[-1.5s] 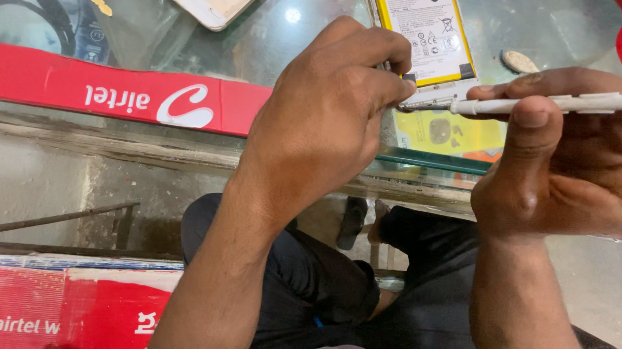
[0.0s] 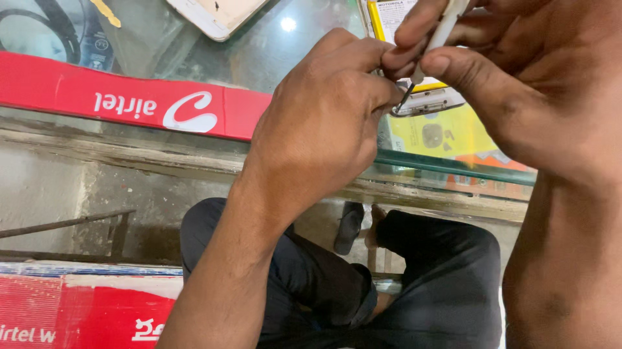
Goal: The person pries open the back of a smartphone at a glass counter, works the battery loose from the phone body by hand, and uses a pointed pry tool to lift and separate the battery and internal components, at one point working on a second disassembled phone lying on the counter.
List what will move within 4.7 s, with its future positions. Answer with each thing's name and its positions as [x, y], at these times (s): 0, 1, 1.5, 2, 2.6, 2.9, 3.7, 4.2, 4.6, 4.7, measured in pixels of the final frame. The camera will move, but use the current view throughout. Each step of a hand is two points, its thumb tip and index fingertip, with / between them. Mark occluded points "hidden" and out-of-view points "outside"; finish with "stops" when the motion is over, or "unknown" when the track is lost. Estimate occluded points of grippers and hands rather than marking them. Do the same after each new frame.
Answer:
white precision screwdriver with black cap: [439, 37] [464, 41] [484, 50] [483, 54] [441, 47] [444, 54] [462, 35] [443, 58] [461, 46] [463, 47]
left hand: [370, 106]/[399, 95] [367, 102]/[388, 107] [362, 100]/[392, 107] [357, 97]/[389, 107] [348, 104]/[389, 104] [351, 102]/[382, 112] [352, 100]/[395, 93] [348, 105]/[388, 104] [356, 109]/[393, 109] [354, 108]/[393, 107]
right hand: [436, 51]/[443, 24] [420, 87]/[461, 71] [421, 93]/[512, 18] [409, 92]/outside [421, 91]/outside [404, 103]/[512, 14] [455, 57]/outside [427, 86]/[499, 21] [423, 88]/[487, 43] [422, 90]/[498, 32]

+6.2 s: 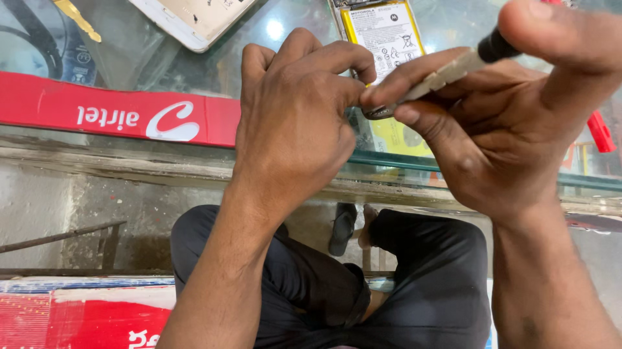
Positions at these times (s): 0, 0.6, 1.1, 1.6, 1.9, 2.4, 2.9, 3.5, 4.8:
white precision screwdriver with black cap: [442, 76] [437, 52] [424, 70] [437, 64] [446, 51] [448, 63] [438, 68] [563, 72] [484, 49]
left hand: [332, 108]/[367, 111] [337, 110]/[368, 106] [330, 114]/[362, 111] [331, 112]/[366, 109] [330, 110]/[371, 107] [327, 112]/[369, 107] [329, 109]/[363, 112] [340, 113]/[370, 102] [351, 171]/[353, 130]
right hand: [408, 93]/outside [389, 97]/[506, 6] [372, 107]/[511, 3] [398, 98]/[518, 12] [399, 102]/[522, 19] [392, 107]/[537, 6] [393, 108]/[525, 33] [543, 79]/[541, 89] [525, 47]/[518, 38]

